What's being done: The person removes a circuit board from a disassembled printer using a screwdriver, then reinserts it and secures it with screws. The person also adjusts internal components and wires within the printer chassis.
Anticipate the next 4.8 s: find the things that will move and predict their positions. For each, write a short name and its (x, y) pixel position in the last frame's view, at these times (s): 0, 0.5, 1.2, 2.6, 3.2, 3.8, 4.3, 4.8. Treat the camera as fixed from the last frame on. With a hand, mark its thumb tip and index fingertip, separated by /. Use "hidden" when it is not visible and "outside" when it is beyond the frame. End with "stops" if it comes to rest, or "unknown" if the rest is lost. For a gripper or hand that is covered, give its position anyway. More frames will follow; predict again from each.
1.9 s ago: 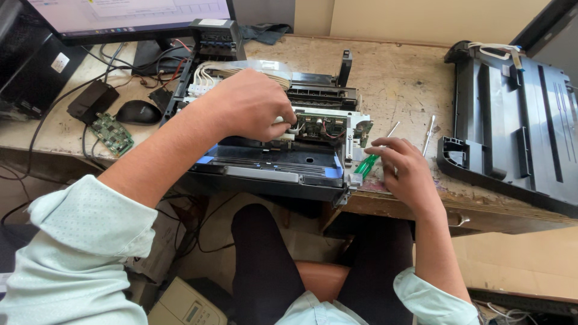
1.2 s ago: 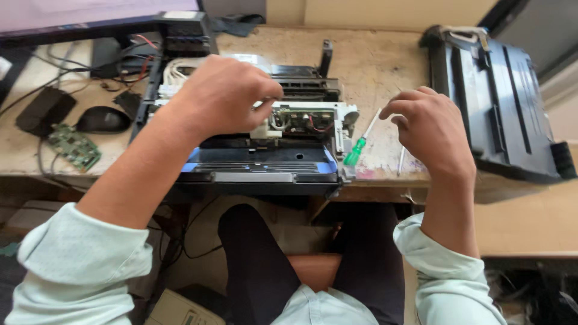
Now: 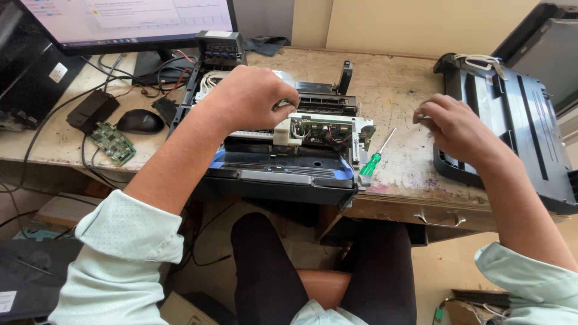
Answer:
long silver metal screwdriver shaft: (422, 116) (395, 63) (317, 75) (342, 61) (372, 101) (367, 91) (383, 95) (375, 96)
left hand: (287, 109)/(290, 107) (287, 108)/(288, 107) (291, 120)/(293, 92) (293, 139)/(297, 129) (291, 131)/(294, 131) (289, 134)/(295, 132) stops
right hand: (430, 127)/(413, 119) (411, 42)/(414, 40) (314, 71)/(315, 56) (355, 37)/(364, 15) (379, 97)/(389, 85) (327, 134)/(332, 96) (319, 140)/(317, 86) (316, 137)/(310, 88)

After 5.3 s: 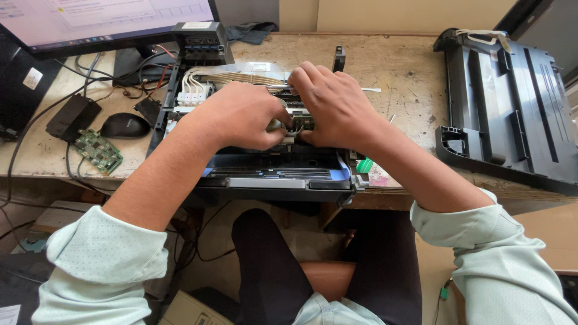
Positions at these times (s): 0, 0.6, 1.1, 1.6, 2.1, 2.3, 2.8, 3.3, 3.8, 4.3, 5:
long silver metal screwdriver shaft: (368, 90) (363, 82) (365, 83) (364, 86) (361, 87) (362, 89) (361, 91) (358, 91) (346, 75) (353, 135) (356, 132)
left hand: (277, 136)/(284, 129) (281, 136)/(279, 137) (285, 132)/(273, 132) (285, 133)/(282, 133) (283, 130)/(278, 133) (283, 127)/(277, 131) (286, 130)/(286, 128) (284, 129)/(280, 134) (282, 129)/(267, 137) (286, 133)/(280, 138) (286, 131)/(282, 136)
right hand: (304, 135)/(296, 81) (302, 134)/(290, 81) (304, 134)/(293, 80) (304, 137)/(296, 85) (304, 136)/(292, 88) (304, 136)/(293, 87) (304, 134)/(295, 87) (304, 134)/(291, 91) (353, 95)/(354, 81) (351, 139)/(354, 136) (359, 131)/(369, 133)

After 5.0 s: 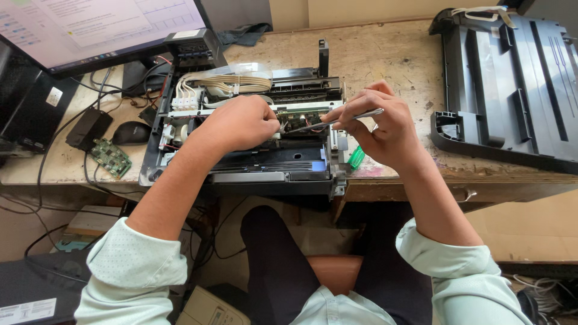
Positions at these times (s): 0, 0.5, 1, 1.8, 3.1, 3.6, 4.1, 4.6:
long silver metal screwdriver shaft: (332, 123) (333, 121) (338, 124) (341, 123) (339, 128) (339, 131) (341, 132) (403, 118)
left hand: (271, 127)/(269, 133) (271, 127)/(268, 133) (271, 127)/(263, 136) (271, 127)/(262, 136) (270, 126)/(264, 135) (271, 125)/(259, 134) (279, 128)/(275, 126) (274, 106)/(268, 110)
right hand: (336, 122)/(344, 123) (338, 120)/(348, 118) (340, 127)/(352, 124) (346, 120)/(359, 118) (345, 126)/(353, 122) (347, 128)/(354, 126) (345, 129)/(354, 128) (414, 117)/(436, 111)

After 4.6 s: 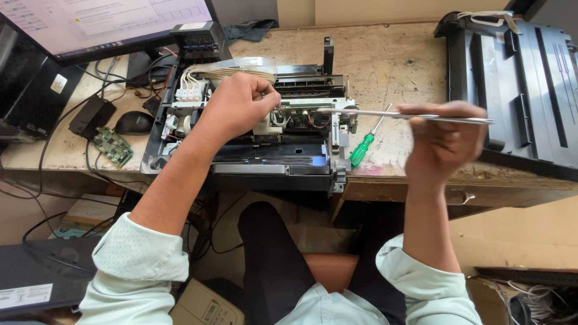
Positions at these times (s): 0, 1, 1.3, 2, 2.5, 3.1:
long silver metal screwdriver shaft: (405, 116) (381, 109) stops
left hand: (277, 100)/(271, 103) (287, 108)/(285, 103) (284, 121)/(284, 106) (288, 124)/(292, 117) (289, 124)/(291, 116) (293, 116)/(287, 116)
right hand: (416, 114)/(438, 110) (381, 117)/(385, 111) (379, 118)/(384, 110) stops

